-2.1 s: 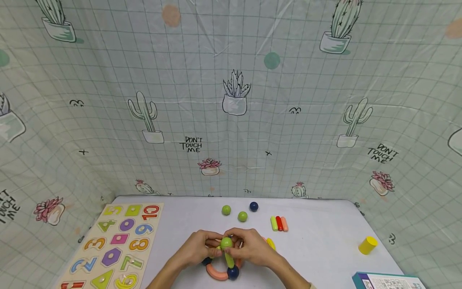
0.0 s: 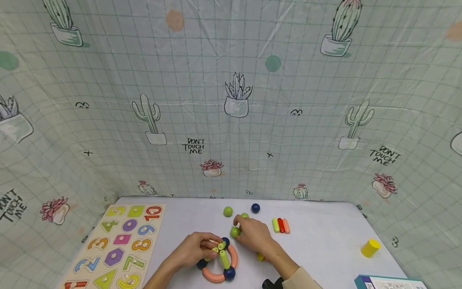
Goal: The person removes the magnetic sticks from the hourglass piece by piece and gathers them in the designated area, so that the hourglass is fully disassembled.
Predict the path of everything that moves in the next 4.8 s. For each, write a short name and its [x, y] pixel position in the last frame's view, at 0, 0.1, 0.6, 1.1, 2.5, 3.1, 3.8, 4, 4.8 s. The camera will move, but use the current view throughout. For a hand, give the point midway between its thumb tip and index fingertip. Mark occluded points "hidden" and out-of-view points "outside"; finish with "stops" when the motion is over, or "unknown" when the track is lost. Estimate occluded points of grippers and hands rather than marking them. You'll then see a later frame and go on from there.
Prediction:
green magnetic ball: [235, 232] [235, 231] [234, 225] [234, 225] [232, 220] stops
short green magnetic stick: [224, 259] [224, 259] [224, 259] [224, 259] [224, 259] [229, 258] [236, 260] [238, 260] [245, 248]
right hand: [237, 229] [238, 228] [239, 225] [240, 224] [234, 244] [231, 262] [237, 263] [238, 263] [245, 248]

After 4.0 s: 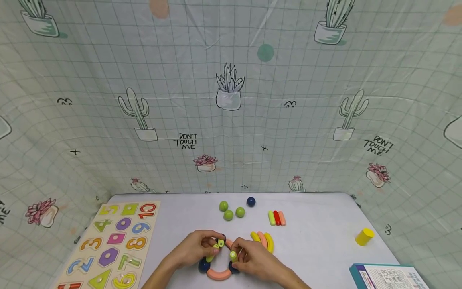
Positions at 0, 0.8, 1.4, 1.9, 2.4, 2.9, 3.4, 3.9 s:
short green magnetic stick: [234, 257] [241, 245] [282, 211] [287, 218] stops
short green magnetic stick: [221, 243] [221, 243] [221, 243] [223, 244] [223, 246] [225, 247] [226, 253] [228, 251]
short green magnetic stick: [212, 253] [213, 253] [213, 253] [214, 254] [215, 254] [216, 255] [215, 262] [215, 262]
dark blue magnetic ball: [222, 238] [222, 238] [222, 238] [224, 239] [225, 240] [227, 242] [229, 246] [232, 251]
dark blue magnetic ball: [233, 268] [233, 268] [233, 268] [234, 269] [235, 271] [235, 272] [235, 280] [233, 284]
curved pink magnetic stick: [230, 245] [230, 245] [230, 245] [235, 250] [235, 252] [237, 254] [240, 269] [239, 273]
curved pink magnetic stick: [218, 275] [218, 275] [218, 275] [218, 279] [218, 280] [218, 280] [216, 285] [212, 286]
left hand: [224, 244] [224, 244] [224, 244] [226, 246] [227, 246] [228, 248] [228, 253] [227, 252]
right hand: [234, 257] [242, 243] [282, 209] [290, 215] [289, 215] [261, 222] [228, 252] [228, 251]

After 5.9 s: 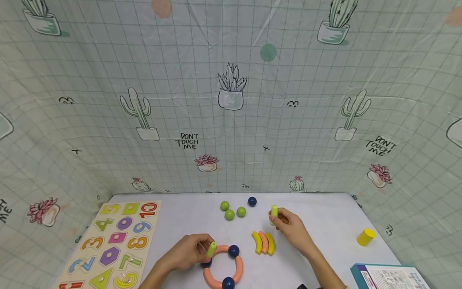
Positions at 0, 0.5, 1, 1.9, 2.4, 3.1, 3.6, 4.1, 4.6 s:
short green magnetic stick: [274, 212] [297, 209] [293, 217] stops
short green magnetic stick: [212, 250] [213, 247] [213, 248] [218, 247] [220, 250] [216, 254] [217, 253] [217, 254] [220, 255]
dark blue magnetic ball: [206, 262] [206, 258] [207, 259] [212, 259] stops
curved pink magnetic stick: [239, 267] [239, 268] [239, 270] [242, 272] [244, 275] [242, 281] [242, 282] [243, 282] [245, 284]
right hand: [270, 214] [296, 208] [293, 213] [283, 209] [224, 246] [217, 253] [217, 252] [218, 253] [221, 254]

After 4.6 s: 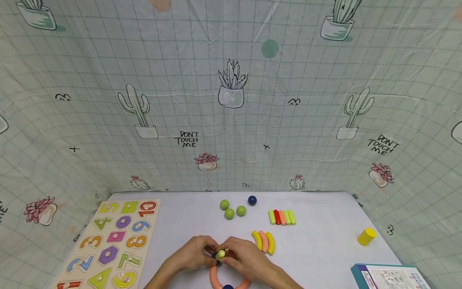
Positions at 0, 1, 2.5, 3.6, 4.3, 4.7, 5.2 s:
short green magnetic stick: [220, 255] [297, 207] [297, 217] stops
dark blue magnetic ball: hidden [242, 264] [235, 260] [223, 267] [225, 257] [223, 255] [231, 242]
dark blue magnetic ball: [214, 256] [212, 260] [205, 270] hidden hidden hidden hidden
curved pink magnetic stick: [214, 279] [210, 279] [207, 285] hidden hidden hidden hidden
curved pink magnetic stick: hidden [228, 255] [219, 256] [208, 281] stops
left hand: [221, 256] [217, 259] [213, 261] [218, 270] stops
right hand: [221, 254] [295, 204] [264, 223] [224, 267] [225, 257] [223, 255] [231, 242]

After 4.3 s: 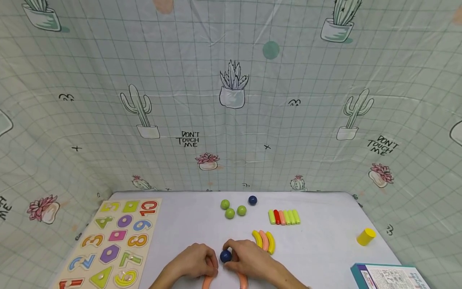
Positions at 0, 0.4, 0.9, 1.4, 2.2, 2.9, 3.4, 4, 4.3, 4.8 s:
dark blue magnetic ball: [226, 256] [224, 254] [232, 241] [232, 228] [232, 219] stops
curved pink magnetic stick: [243, 279] [243, 279] [243, 279] [243, 279] [243, 279] [243, 279] [239, 277] [238, 273] [238, 271] [240, 264]
right hand: [226, 256] [224, 254] [231, 242] [233, 227] [238, 220] [239, 227] [238, 271] [238, 273] [238, 271] [240, 263]

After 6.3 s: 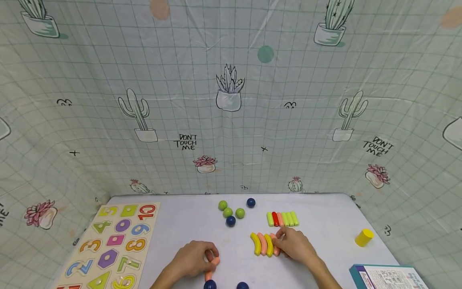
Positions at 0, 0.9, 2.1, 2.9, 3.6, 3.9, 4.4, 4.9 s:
dark blue magnetic ball: [210, 285] [211, 282] [215, 266] [215, 268] stops
curved pink magnetic stick: [212, 268] [222, 265] [229, 271] [229, 272] [231, 270] [232, 271] [246, 256] [281, 235]
left hand: [219, 261] [222, 265] [221, 266] [219, 269] stops
right hand: [275, 239] [246, 251] [229, 269] [226, 269] [229, 269] [229, 268] [242, 250] [276, 229]

